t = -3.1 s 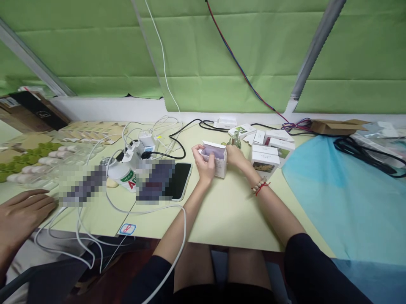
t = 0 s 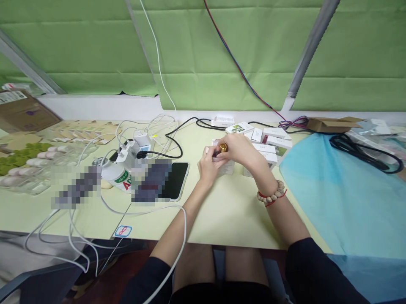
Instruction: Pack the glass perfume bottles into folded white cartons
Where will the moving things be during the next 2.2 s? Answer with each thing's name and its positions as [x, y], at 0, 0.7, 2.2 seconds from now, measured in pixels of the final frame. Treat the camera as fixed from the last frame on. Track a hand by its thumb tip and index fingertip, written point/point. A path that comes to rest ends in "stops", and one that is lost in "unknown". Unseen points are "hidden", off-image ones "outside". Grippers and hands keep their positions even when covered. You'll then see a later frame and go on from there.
left hand: [226, 156]/[220, 151] [224, 157]/[219, 154] [216, 153]/[216, 144]

